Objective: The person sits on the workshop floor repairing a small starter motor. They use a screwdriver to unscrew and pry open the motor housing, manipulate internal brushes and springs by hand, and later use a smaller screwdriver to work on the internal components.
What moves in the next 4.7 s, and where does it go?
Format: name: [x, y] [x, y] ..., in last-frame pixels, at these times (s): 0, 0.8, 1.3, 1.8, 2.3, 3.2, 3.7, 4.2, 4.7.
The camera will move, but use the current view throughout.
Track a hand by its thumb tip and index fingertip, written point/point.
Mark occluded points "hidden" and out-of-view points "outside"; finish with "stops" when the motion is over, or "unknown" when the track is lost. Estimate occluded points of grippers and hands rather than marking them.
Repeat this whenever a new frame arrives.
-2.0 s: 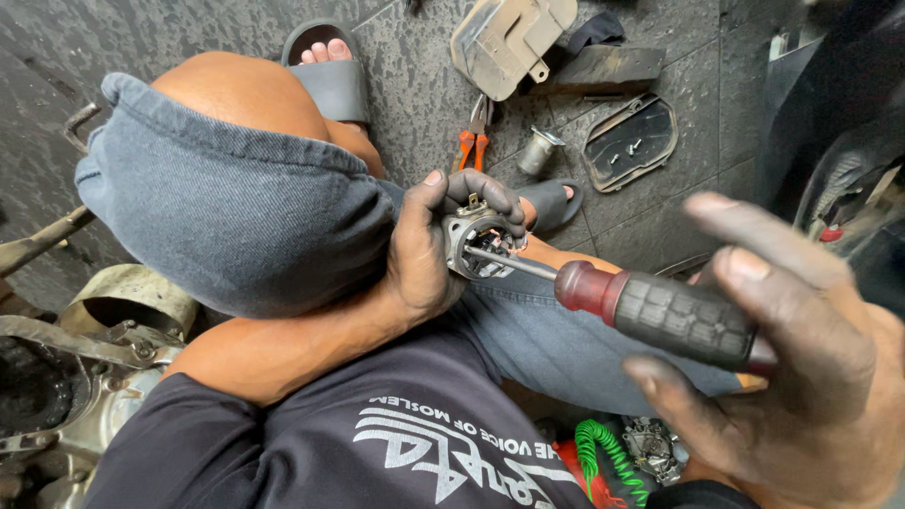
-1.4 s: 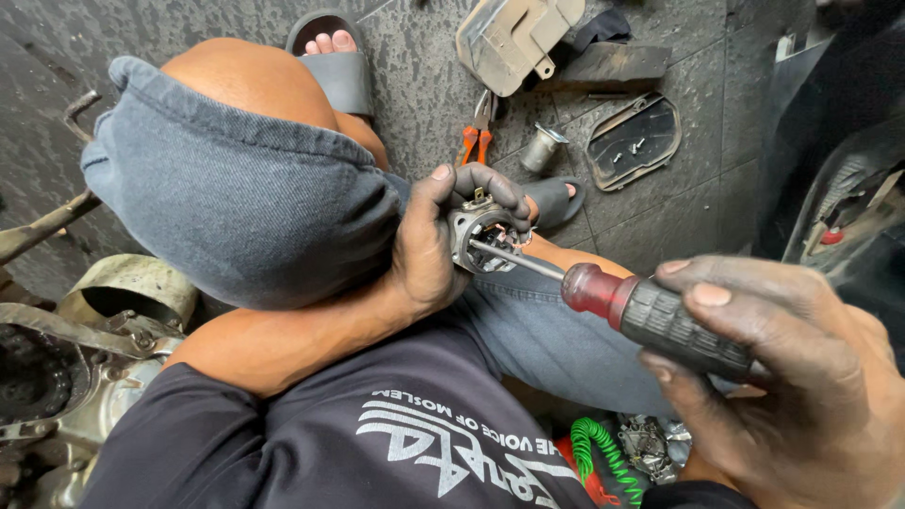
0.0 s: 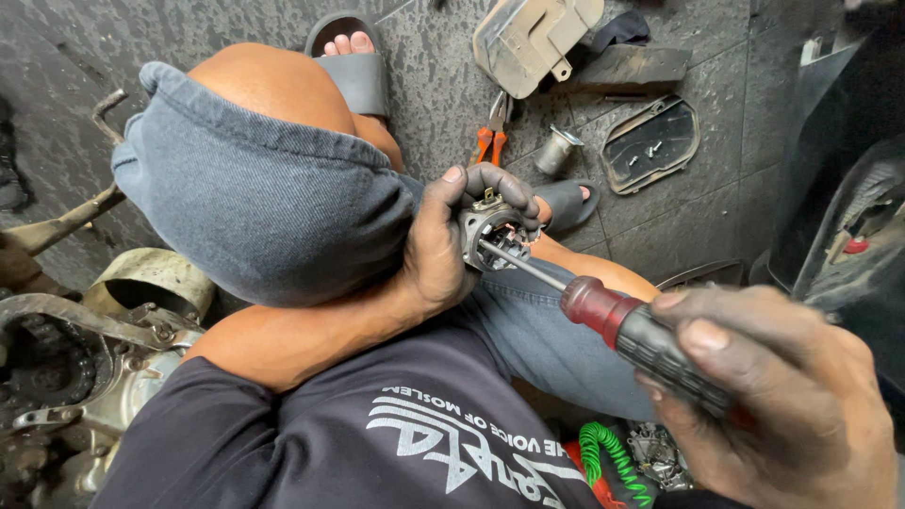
metal starter motor end cap: [496, 238] [494, 236] [489, 237] [485, 232] [484, 233] [473, 227] [490, 238] [501, 247] [500, 249]
large red and black screwdriver: [615, 314] [619, 306] [616, 307] [600, 318] [604, 363] [591, 396] [603, 378] [611, 265] [606, 271]
left hand: [452, 166]/[512, 200] [447, 164]/[509, 199] [444, 164]/[509, 205] [444, 169]/[506, 206] [447, 184]/[512, 226] [407, 181]/[485, 216] [450, 188]/[516, 227] [451, 175]/[509, 214] [455, 179]/[511, 217]
right hand: [632, 381]/[709, 304] [638, 391]/[720, 302] [634, 371]/[695, 285] [633, 373]/[637, 348] [653, 441]/[625, 392] [631, 469]/[629, 412] [605, 430]/[602, 379] [566, 272]/[573, 246] [556, 275]/[562, 239]

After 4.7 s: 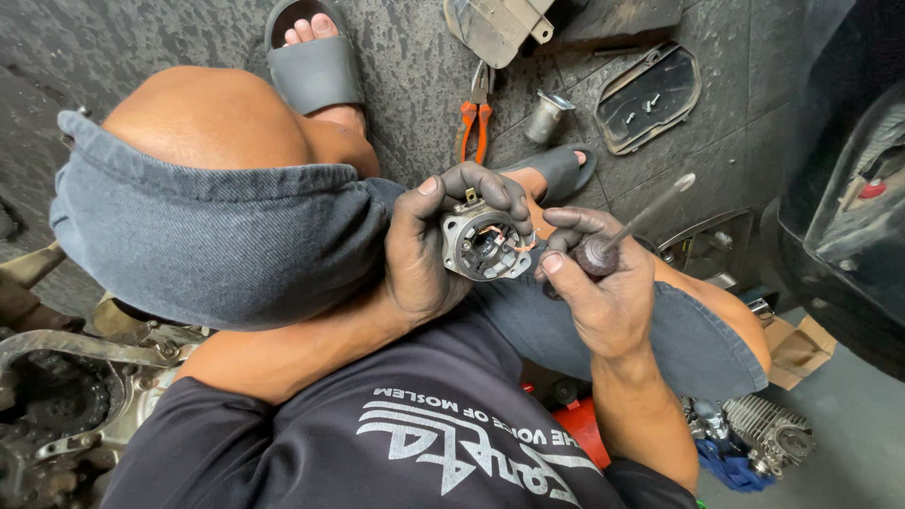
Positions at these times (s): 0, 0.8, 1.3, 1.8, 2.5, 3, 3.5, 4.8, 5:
metal starter motor end cap: [486, 245] [508, 248] [510, 268] [505, 270] [492, 233] [490, 241] [490, 244] stops
large red and black screwdriver: [602, 252] [625, 248] [618, 254] [599, 279] [531, 340] [523, 360] [532, 351] [556, 358] [619, 321]
carbon brush with copper wire: [525, 247] [546, 241] [543, 245] [540, 235] [508, 261] [510, 274] [510, 272] [536, 275] [568, 247]
left hand: [431, 176]/[494, 210] [520, 244]/[535, 230] [526, 230]/[542, 248] [518, 213]/[542, 244] [459, 188]/[491, 185] [454, 208]/[493, 192] [452, 224]/[492, 213] [446, 207]/[478, 203] [458, 199]/[484, 200]
right hand: [550, 260]/[554, 221] [568, 253]/[570, 244] [562, 257]/[567, 248] [546, 255]/[564, 240] [498, 283]/[524, 287] [499, 288]/[517, 298] [492, 289]/[521, 297] [518, 296]/[546, 303] [574, 269]/[600, 271]

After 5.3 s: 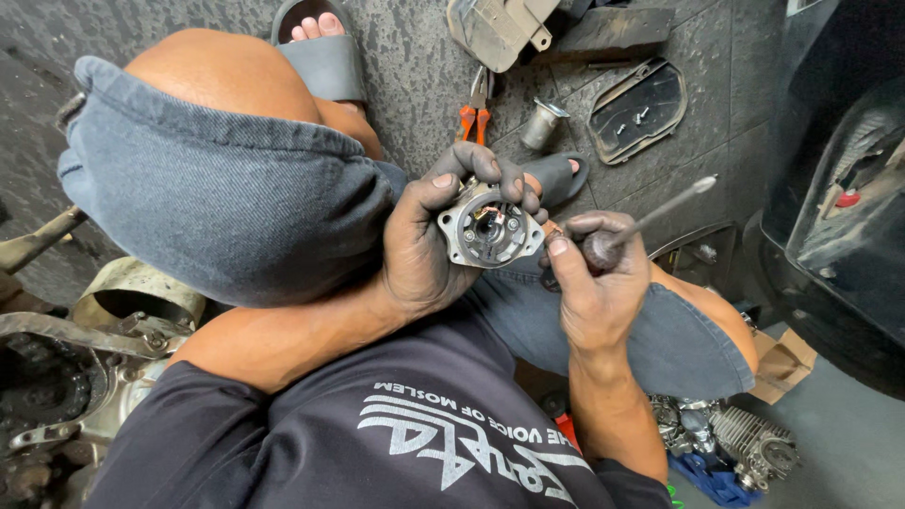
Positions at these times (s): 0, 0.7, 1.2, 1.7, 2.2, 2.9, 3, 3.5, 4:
metal starter motor end cap: [489, 229] [505, 252] [512, 240] [514, 252] [512, 245] [515, 250] [515, 250] [512, 235] [531, 255]
large red and black screwdriver: [608, 246] [431, 145] [442, 128] stops
left hand: [449, 180]/[485, 184] [486, 228]/[505, 200] [487, 213]/[512, 186] [479, 241]/[513, 206] [479, 218]/[512, 198] [482, 241]/[513, 209] [485, 242]/[513, 208] [484, 214]/[503, 193] [502, 258]/[520, 235]
right hand: [560, 241]/[580, 226] [428, 132]/[440, 122] [418, 112]/[446, 98] [415, 110]/[448, 93] [419, 103]/[448, 88] [425, 99]/[446, 89] [425, 98]/[445, 90] [583, 92]/[590, 78] [523, 300]/[547, 235]

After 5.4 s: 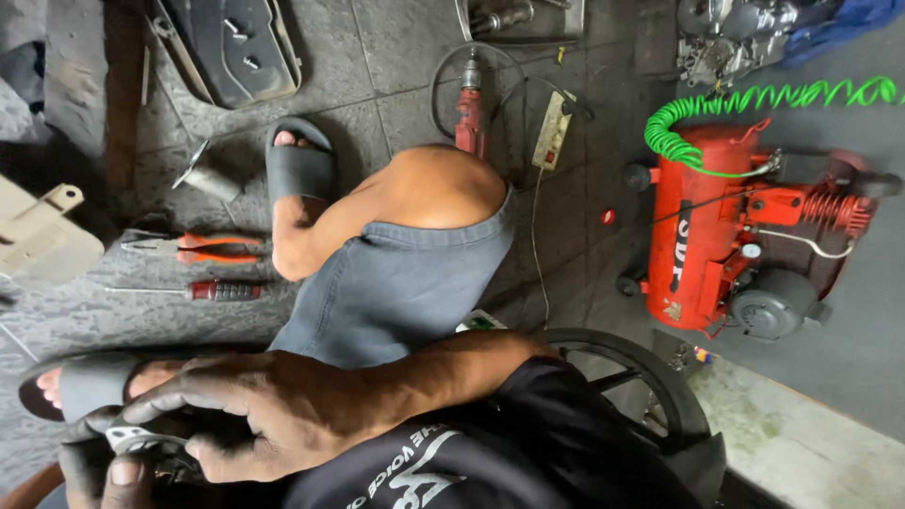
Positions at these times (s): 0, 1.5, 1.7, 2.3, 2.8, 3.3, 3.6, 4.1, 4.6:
metal starter motor end cap: [153, 455] [177, 397] [160, 380] [221, 284] [232, 313] [206, 412] [202, 427] [201, 427] [193, 431]
small yellow and black screwdriver: hidden outside outside outside [597, 14] [287, 400] [246, 434] [269, 402] [285, 380]
left hand: [138, 453]/[137, 395] [232, 396]/[157, 357] [228, 370]/[137, 331] [277, 294]/[168, 234] [293, 322]/[177, 253] [282, 415]/[133, 365] [264, 444]/[131, 374] [255, 449]/[132, 370] [247, 456]/[130, 379]
right hand: [200, 462]/[146, 416] [610, 27]/[617, 17] outside outside outside [407, 329]/[299, 394] [311, 347]/[297, 415] [332, 324]/[325, 399] [340, 305]/[343, 375]

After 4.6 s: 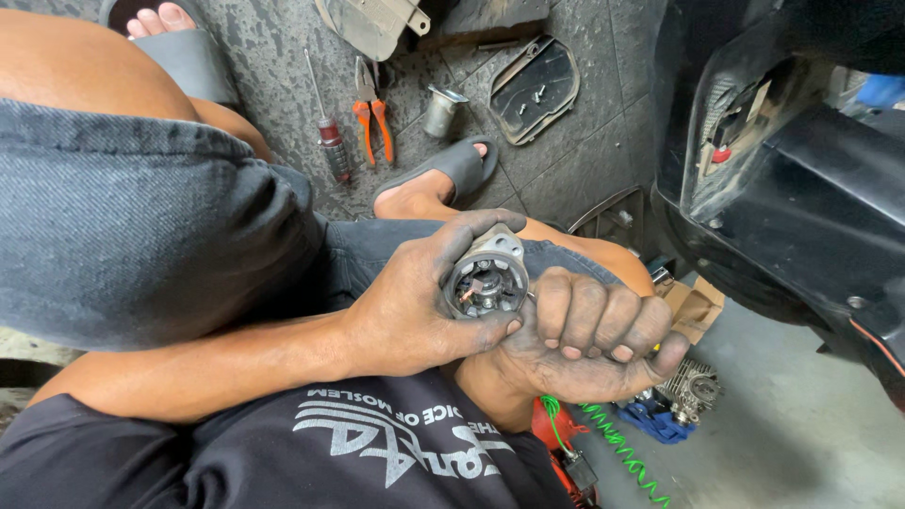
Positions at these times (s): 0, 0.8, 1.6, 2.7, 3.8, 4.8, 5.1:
metal starter motor end cap: [488, 279] [481, 278] [484, 279] [472, 266] [471, 278] hidden hidden
small yellow and black screwdriver: [629, 336] [625, 314] [546, 309] [520, 288] [535, 312] hidden hidden
left hand: [504, 329]/[515, 221] [506, 332]/[521, 237] [508, 332]/[526, 249] [493, 278]/[488, 227] [488, 284]/[496, 274] [358, 472]/[391, 481] [364, 481]/[399, 482]
right hand: [691, 342]/[615, 357] [681, 305]/[617, 337] [666, 298]/[617, 336] [643, 253]/[610, 288] [485, 307]/[502, 294] [489, 474]/[504, 476] [499, 492]/[494, 482]

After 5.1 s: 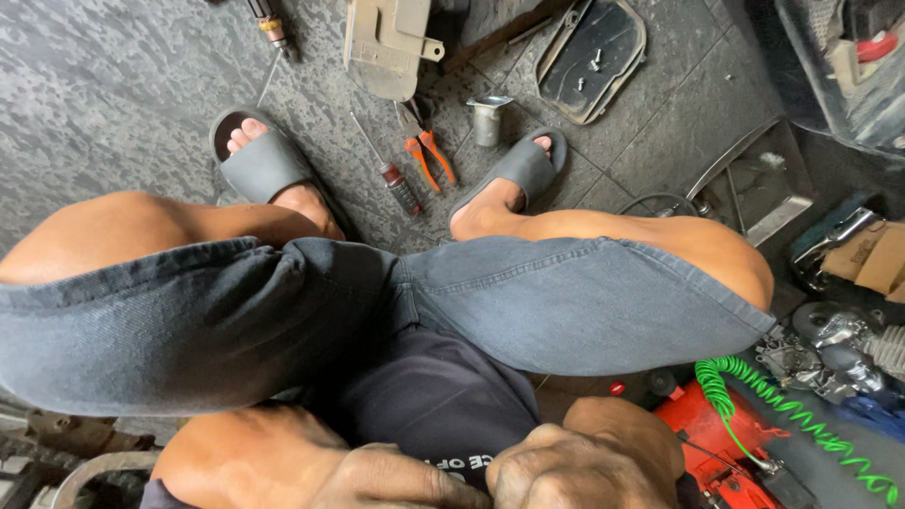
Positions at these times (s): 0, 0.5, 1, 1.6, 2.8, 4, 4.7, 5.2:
metal starter motor end cap: hidden [481, 458] [447, 387] [414, 317] [418, 310] hidden [396, 351] [408, 292]
small yellow and black screwdriver: hidden [590, 467] [557, 341] [747, 322] [528, 317] [496, 322] [846, 317] [547, 62]
left hand: outside [425, 492]/[424, 470] [474, 336]/[466, 321] [399, 290]/[397, 282] [394, 314]/[394, 246] [438, 313]/[426, 300] [378, 315]/[385, 311] [383, 274]/[385, 244]
right hand: outside [515, 475]/[526, 459] [509, 327]/[522, 316] [697, 284]/[707, 282] [474, 316]/[466, 285] [464, 298]/[468, 293] [762, 271]/[777, 271] [509, 55]/[533, 51]

